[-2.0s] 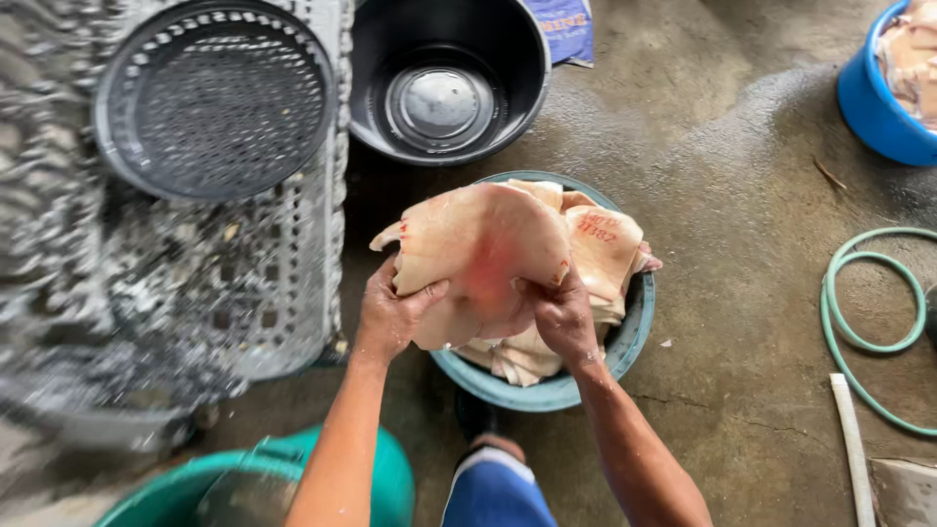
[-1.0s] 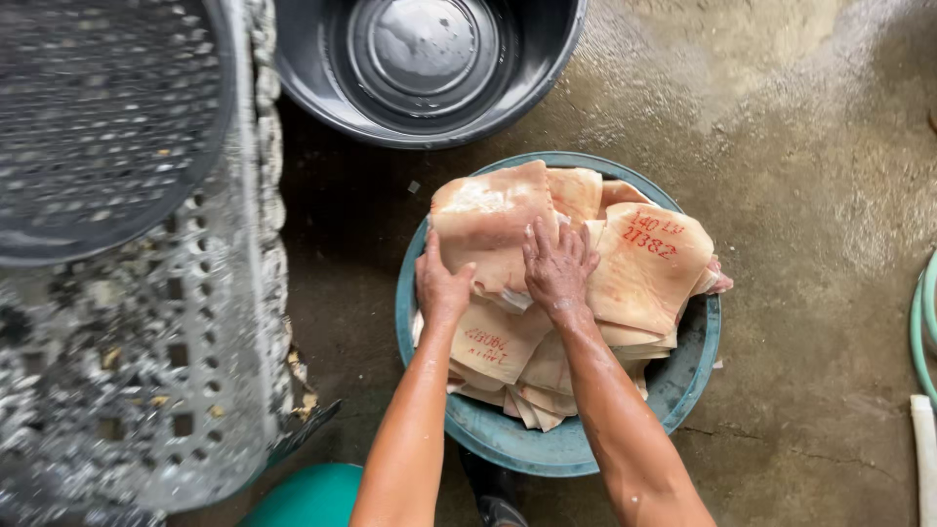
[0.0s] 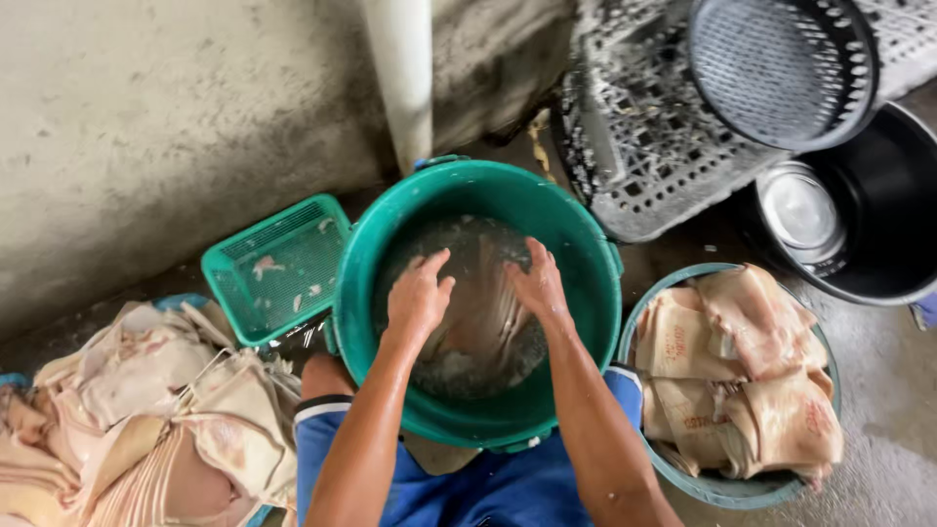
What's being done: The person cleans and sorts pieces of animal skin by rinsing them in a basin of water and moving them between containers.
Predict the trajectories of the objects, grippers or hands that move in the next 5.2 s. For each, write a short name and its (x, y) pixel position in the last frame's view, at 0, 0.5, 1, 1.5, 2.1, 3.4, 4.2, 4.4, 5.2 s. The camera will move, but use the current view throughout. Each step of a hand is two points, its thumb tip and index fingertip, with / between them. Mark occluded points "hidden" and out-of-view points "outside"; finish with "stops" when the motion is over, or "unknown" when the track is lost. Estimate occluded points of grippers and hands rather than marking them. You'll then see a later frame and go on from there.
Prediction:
left hand: (450, 281)/(444, 252) (442, 307)/(445, 287) (431, 287)/(440, 271) (438, 301)/(419, 301) (461, 336)/(419, 313) (453, 312)/(440, 296) (438, 313)/(438, 323) (447, 336)/(446, 331) (446, 338)/(447, 339)
right hand: (510, 270)/(523, 244) (501, 301)/(527, 282) (474, 305)/(481, 293) (484, 282)/(508, 265) (476, 303)/(499, 288) (463, 303)/(462, 313) (442, 329)/(438, 329) (464, 310)/(472, 284) (454, 324)/(456, 300)

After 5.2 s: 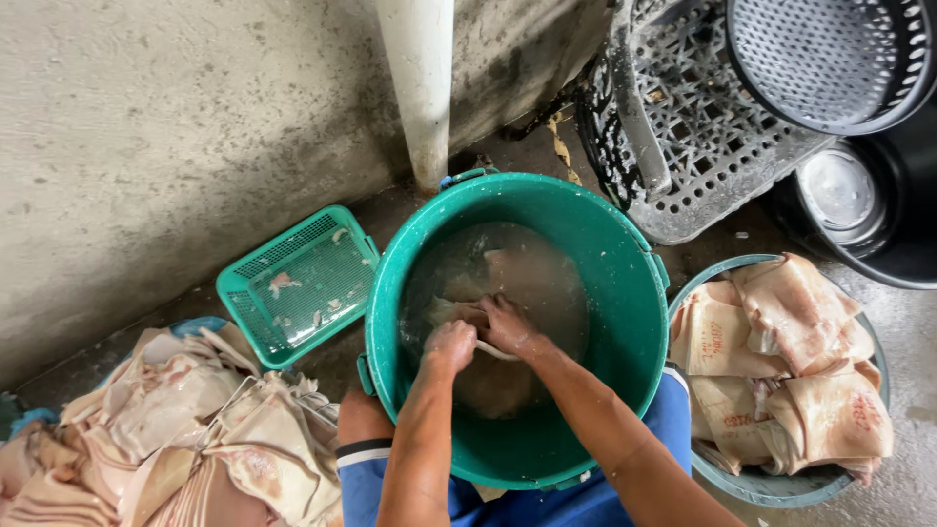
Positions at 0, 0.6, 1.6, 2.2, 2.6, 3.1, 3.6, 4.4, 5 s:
pale beige animal skin piece: (480, 344) (462, 351) (572, 426) (491, 304) (485, 321) (503, 320) (485, 329) (474, 288) (493, 291)
pink animal skin sheets: hidden hidden (536, 297) (528, 279) hidden hidden hidden hidden hidden
left hand: (468, 341)/(468, 341) (475, 380)/(480, 381) (522, 445)/(524, 436) (465, 302)/(466, 288) (435, 316)/(445, 320) (438, 323)/(439, 323) (452, 325)/(445, 328) (415, 305)/(442, 305) (451, 306)/(473, 312)
right hand: (479, 329)/(479, 303) (474, 342)/(478, 333) (541, 269)/(545, 269) (537, 262)/(548, 244) (483, 301)/(490, 286) (484, 325)/(486, 313) (488, 310)/(489, 301) (482, 282)/(482, 261) (468, 334)/(466, 313)

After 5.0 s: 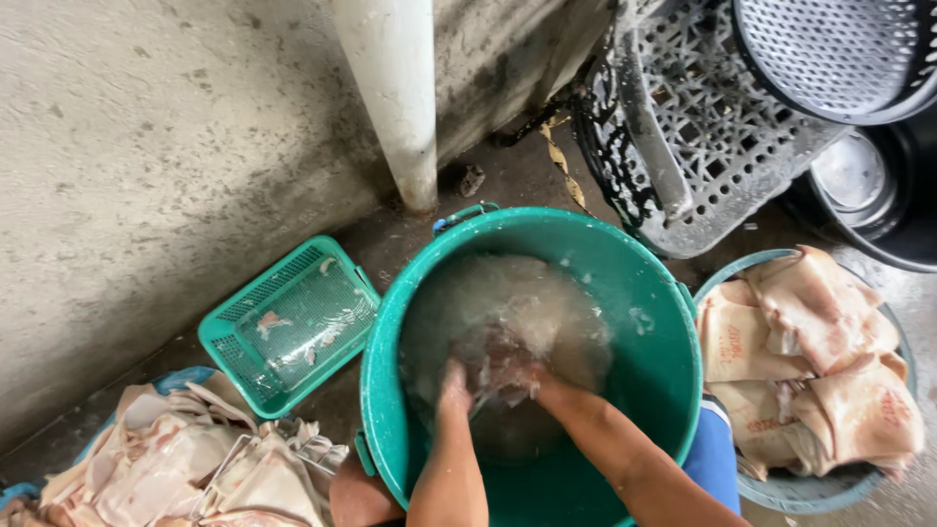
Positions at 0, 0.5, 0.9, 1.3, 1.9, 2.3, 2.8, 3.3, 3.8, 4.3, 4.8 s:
pale beige animal skin piece: (505, 322) (528, 319) (488, 316) (475, 366) (462, 353) stops
pink animal skin sheets: hidden hidden (536, 336) (526, 334) (560, 319) (544, 337) (531, 343) (533, 355) (529, 369) (528, 355) (525, 350)
left hand: (461, 338)/(485, 340) (508, 337)/(497, 344) (494, 322)/(480, 323) (484, 401)/(480, 383) (523, 339)/(503, 323) (535, 332)/(494, 305) (514, 333)/(502, 332) (512, 335)/(500, 336) (519, 296)/(503, 290) (514, 324)/(497, 316) (530, 364)/(517, 355)
right hand: (482, 370)/(478, 346) (560, 339)/(580, 330) (539, 336)/(546, 330) (537, 344)/(545, 330) (581, 347)/(587, 330) (533, 386)/(522, 368) (528, 352)/(560, 312) (542, 338)/(562, 303) (531, 348)/(538, 322) (531, 341)/(542, 295) (547, 373)/(541, 342)

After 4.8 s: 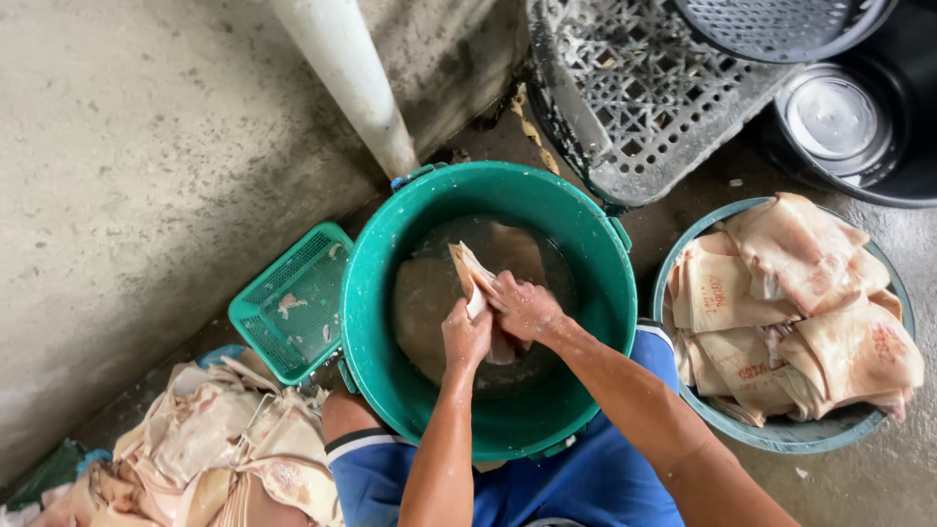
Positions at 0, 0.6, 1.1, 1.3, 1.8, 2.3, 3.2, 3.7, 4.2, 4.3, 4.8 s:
pink animal skin sheets: (483, 296) (483, 340) (497, 347) (500, 350) (508, 335) (517, 325) (485, 279) (482, 298) (472, 298) (461, 303) (497, 273)
left hand: (487, 307)/(478, 302) (483, 336)/(470, 322) (490, 346)/(486, 309) (499, 336)/(481, 308) (508, 315)/(468, 290) (496, 323)/(471, 301) (445, 307)/(445, 302) (442, 306)/(460, 310) (439, 281)/(462, 279) (439, 275)/(461, 275) (468, 276)/(494, 279)
right hand: (501, 315)/(497, 288) (488, 368)/(489, 339) (509, 364)/(500, 327) (502, 350)/(503, 319) (515, 326)/(514, 295) (529, 298)/(534, 287) (514, 258)/(535, 232) (488, 284)/(497, 252) (461, 320)/(467, 274) (447, 336)/(455, 279) (502, 264)/(500, 245)

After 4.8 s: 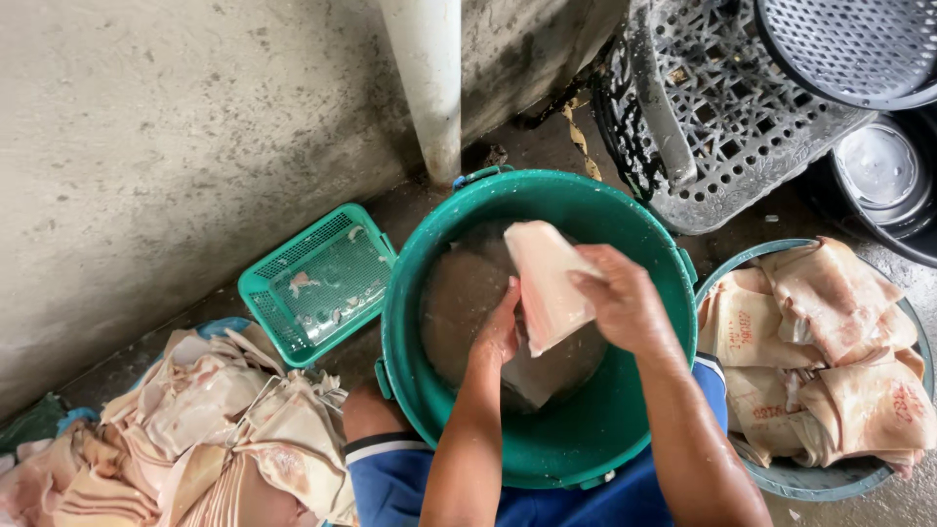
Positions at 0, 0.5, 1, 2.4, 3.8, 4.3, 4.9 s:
pink animal skin sheets: (549, 285) (527, 298) (516, 292) hidden hidden hidden hidden
whitish rectangular animal skin piece: hidden hidden hidden hidden (575, 341) (573, 300) (594, 291)
left hand: (509, 285)/(532, 289) (511, 322)/(481, 304) (490, 323)/(487, 321) (543, 364)/(533, 326) (532, 359)/(520, 316) (562, 326)/(562, 306) (572, 308)/(562, 288)
right hand: (572, 278)/(570, 259) (588, 263)/(590, 245) (546, 311)/(561, 297) (547, 327)/(554, 305) (595, 328)/(582, 315) (584, 318)/(570, 319) (581, 316)/(568, 313)

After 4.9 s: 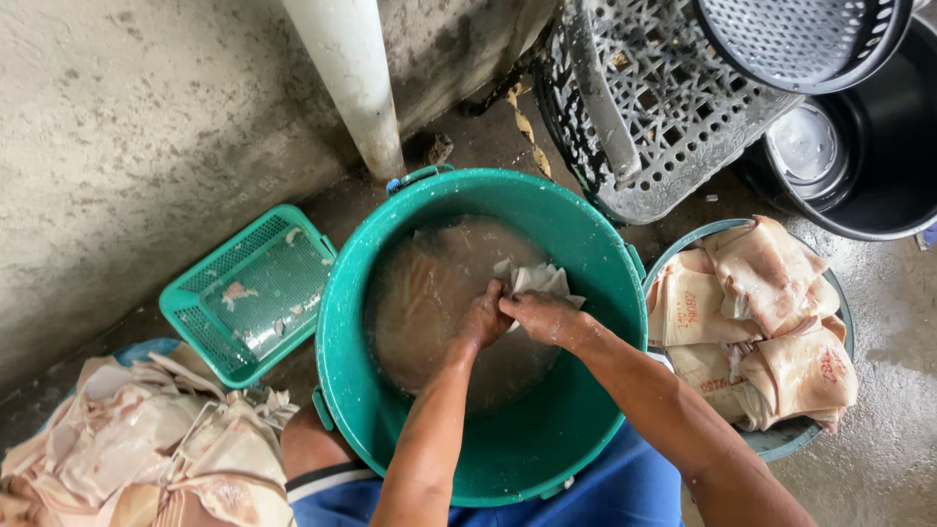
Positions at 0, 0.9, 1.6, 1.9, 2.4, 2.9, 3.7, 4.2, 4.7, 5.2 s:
whitish rectangular animal skin piece: (536, 290) (522, 279) (528, 308) (522, 301) (506, 326) (487, 282) (474, 274) (457, 283) (441, 260) (471, 300)
left hand: (515, 309)/(504, 288) (503, 305)/(491, 282) (505, 330)/(493, 302) (501, 331)/(492, 304) (493, 320)/(482, 303) (405, 288)/(438, 296) (400, 303)/(427, 297) (409, 302)/(424, 300) (412, 274)/(429, 273) (431, 319)/(432, 319)
right hand: (523, 319)/(511, 316) (522, 320)/(510, 306) (523, 354)/(508, 350) (503, 336)/(495, 320) (525, 394)/(516, 392) (523, 256)/(522, 237) (439, 315)/(431, 286) (487, 286)/(501, 256) (469, 262)/(466, 252) (470, 300)/(481, 270)

